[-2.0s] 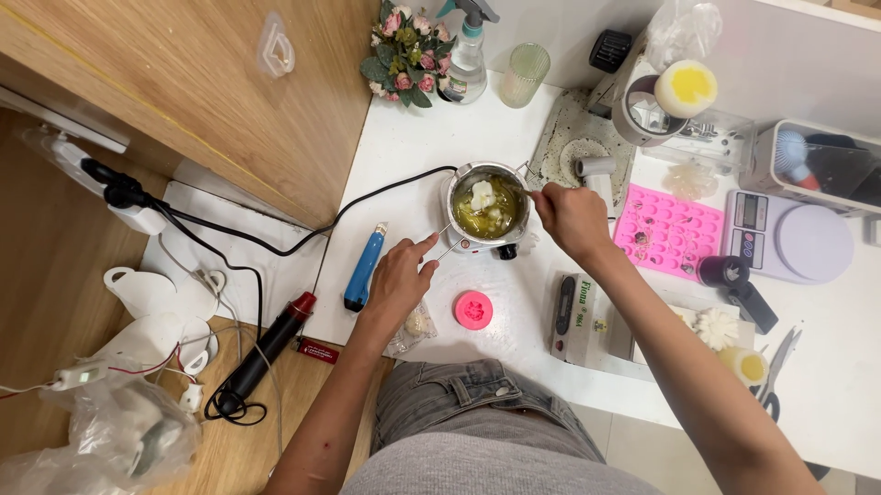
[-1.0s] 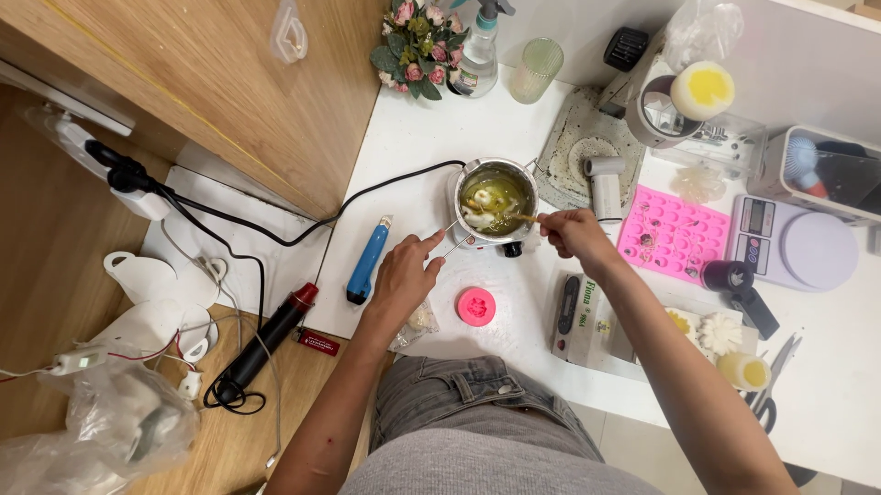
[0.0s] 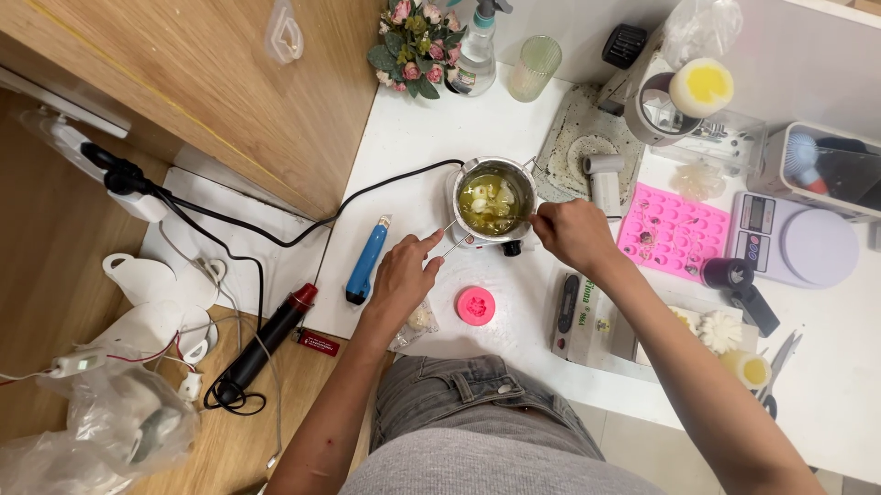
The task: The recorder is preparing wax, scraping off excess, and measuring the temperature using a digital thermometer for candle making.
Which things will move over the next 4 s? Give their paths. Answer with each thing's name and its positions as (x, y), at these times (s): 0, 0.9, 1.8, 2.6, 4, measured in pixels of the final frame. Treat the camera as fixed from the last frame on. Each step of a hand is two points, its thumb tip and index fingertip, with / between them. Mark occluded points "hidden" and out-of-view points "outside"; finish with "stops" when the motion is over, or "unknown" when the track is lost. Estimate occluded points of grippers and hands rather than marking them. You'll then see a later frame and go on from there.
left hand: (439, 262)/(439, 232) (439, 263)/(438, 234) (439, 261)/(438, 232) (439, 261)/(437, 232) (355, 313)/(344, 309)
right hand: (534, 216)/(546, 227) (552, 205)/(553, 220) (542, 204)/(552, 208) (538, 221)/(539, 230) outside/(820, 453)

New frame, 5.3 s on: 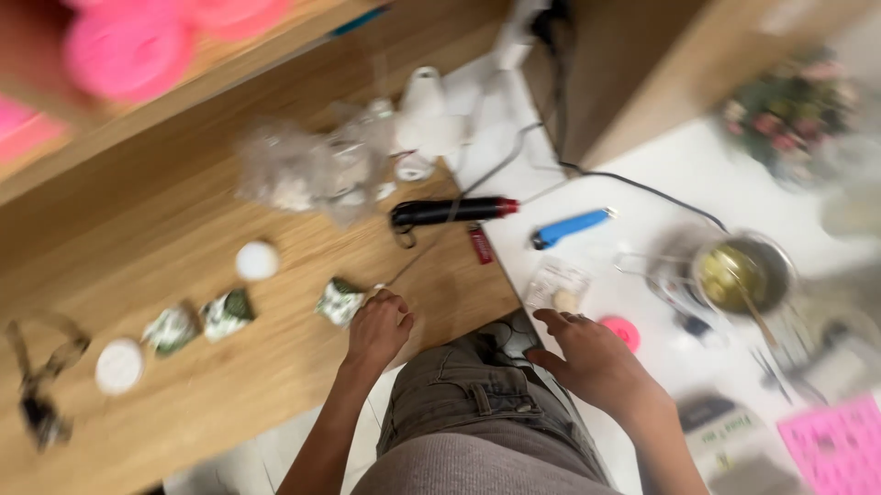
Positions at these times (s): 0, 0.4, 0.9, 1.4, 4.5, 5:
left hand: (410, 318)/(401, 315) (533, 294)/(529, 284) (674, 384)/(672, 368) (685, 418)/(684, 397) outside outside
right hand: (527, 357)/(536, 311) (644, 468)/(677, 435) outside outside outside outside

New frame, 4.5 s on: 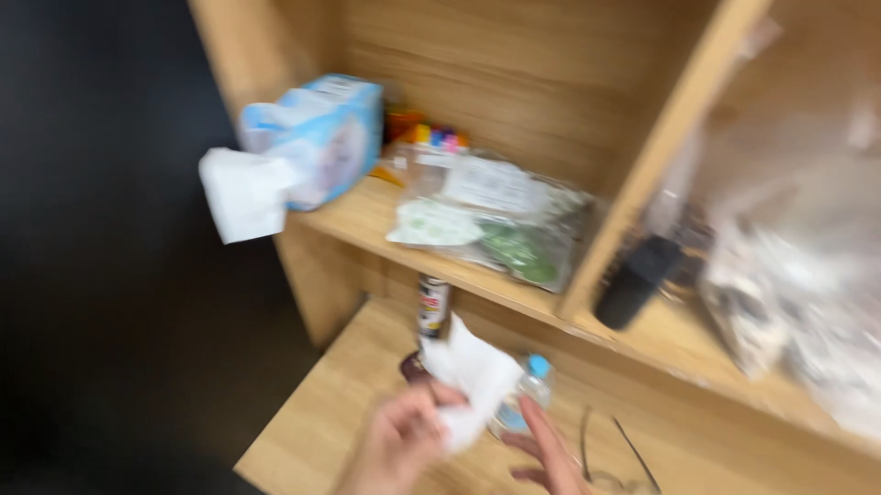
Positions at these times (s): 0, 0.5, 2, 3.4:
white paper tissue: (468, 378) outside hidden hidden
left hand: (435, 418)/(421, 423) outside unknown
right hand: (492, 479)/(520, 402) outside unknown

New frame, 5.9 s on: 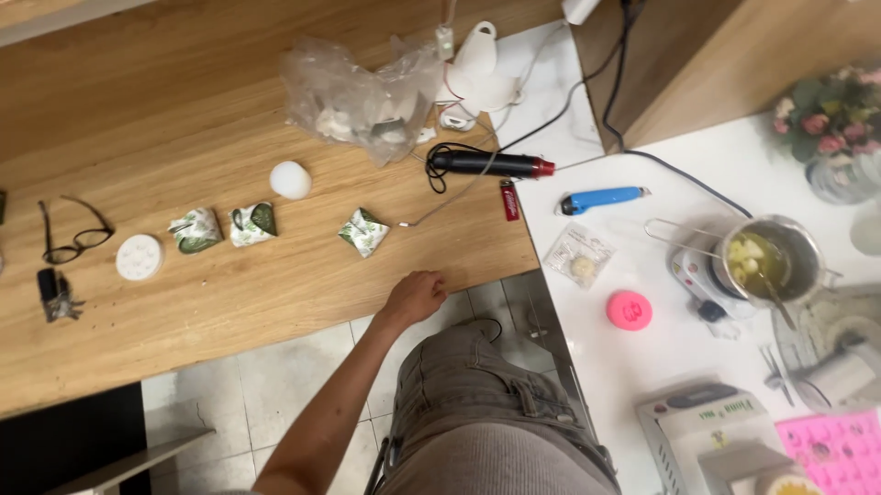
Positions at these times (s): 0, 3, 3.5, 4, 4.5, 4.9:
left hand: (445, 293)/(440, 284) (600, 299)/(613, 280) (602, 305)/(616, 287) (634, 332)/(651, 314) (651, 367)/(679, 325) (640, 361)/(666, 314)

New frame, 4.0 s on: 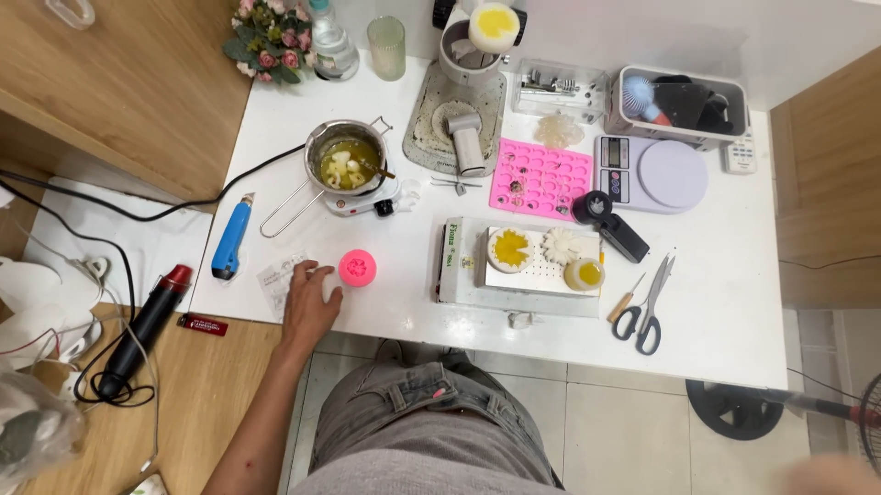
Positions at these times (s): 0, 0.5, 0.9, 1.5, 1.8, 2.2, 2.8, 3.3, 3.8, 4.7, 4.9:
light grey handheld mini blower: (465, 139) (465, 139) (465, 139) (471, 139) (468, 145) (577, 119) outside outside outside outside (664, 55)
left hand: (337, 291)/(327, 270) (371, 291)/(346, 252) (366, 295)/(335, 256) (294, 362)/(274, 350) (322, 342)/(306, 332) (429, 220)/(422, 203) outside outside outside outside outside
right hand: outside/(819, 482) (658, 447)/(602, 408) (614, 342)/(595, 312) (455, 154)/(499, 129) (467, 164)/(489, 146) (571, 157)/(565, 123) (605, 48)/outside outside outside outside (670, 109)/(641, 88)

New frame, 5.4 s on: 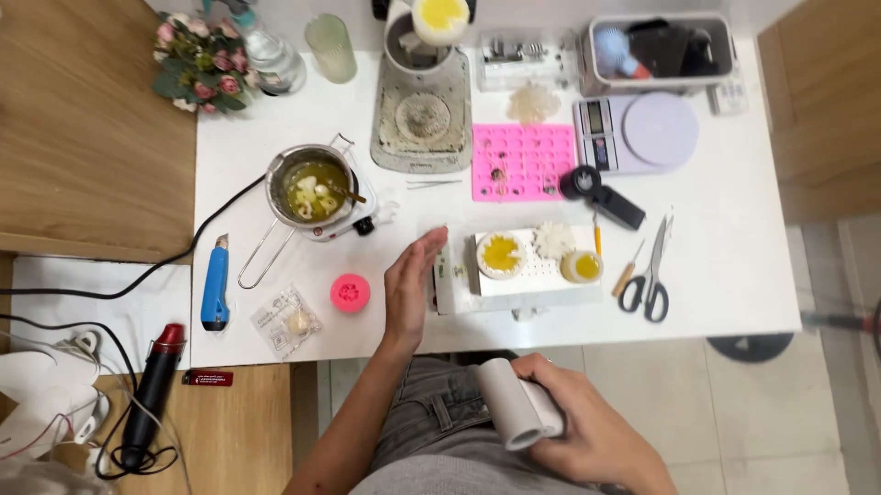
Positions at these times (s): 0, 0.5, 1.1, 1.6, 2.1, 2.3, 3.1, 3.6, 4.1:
light grey handheld mini blower: (519, 404) (463, 395) (445, 381) (439, 356) (433, 353) (438, 358) (429, 366) stops
left hand: (415, 245)/(441, 232) (428, 244)/(447, 223) (432, 261)/(452, 241) (434, 242)/(459, 225) (430, 234)/(458, 220) (430, 235)/(458, 221) (425, 241)/(453, 227) (421, 243)/(450, 230) (417, 241)/(446, 229)
right hand: (523, 446)/(503, 384) (463, 428)/(478, 372) (441, 410)/(468, 365) (423, 388)/(457, 348) (415, 384)/(448, 346) (422, 388)/(454, 350) (408, 395)/(447, 361) stops

